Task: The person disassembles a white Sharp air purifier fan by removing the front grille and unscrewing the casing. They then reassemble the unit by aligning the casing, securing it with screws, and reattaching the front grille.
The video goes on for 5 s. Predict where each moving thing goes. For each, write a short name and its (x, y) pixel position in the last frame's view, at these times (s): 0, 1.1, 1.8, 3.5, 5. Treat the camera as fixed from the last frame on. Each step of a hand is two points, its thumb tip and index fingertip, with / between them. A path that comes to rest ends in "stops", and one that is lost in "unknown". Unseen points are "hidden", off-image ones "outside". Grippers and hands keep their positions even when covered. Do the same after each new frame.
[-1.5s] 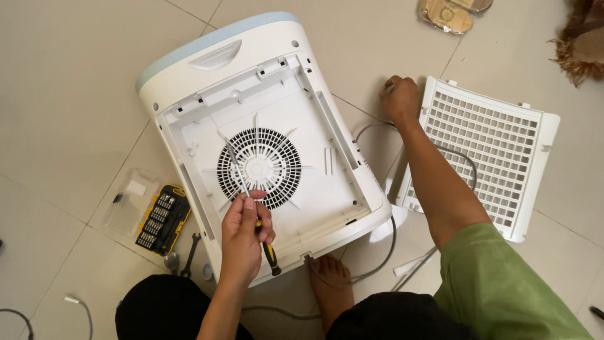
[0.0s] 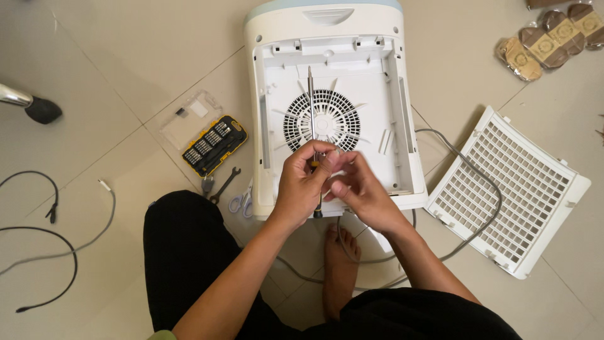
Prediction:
black and yellow screwdriver: (314, 149) (344, 156) (354, 130) (258, 23) (245, 43)
left hand: (336, 155)/(338, 157) (268, 128)/(265, 121) (262, 122)/(259, 115) (251, 109)/(245, 95) (264, 118)/(262, 114)
right hand: (331, 180)/(338, 153) (366, 174)/(367, 166) (386, 139)/(384, 124) (266, 12)/(266, 9) (246, 35)/(245, 23)

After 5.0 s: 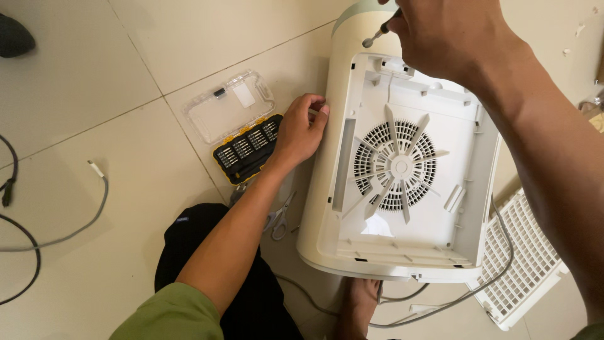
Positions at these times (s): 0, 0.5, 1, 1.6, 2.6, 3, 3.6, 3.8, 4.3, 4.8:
black and yellow screwdriver: (383, 29) (384, 28) (386, 26) (383, 29) (412, 74) (457, 164) (398, 64) (391, 64) (384, 55) (377, 61)
left hand: (326, 107)/(321, 99) (325, 109)/(321, 101) (325, 109)/(320, 102) (344, 118)/(324, 107) (355, 164)/(337, 139) (353, 158)/(340, 139) (355, 165)/(338, 147) (354, 166)/(338, 150) (355, 166)/(336, 148) (351, 166)/(336, 146)

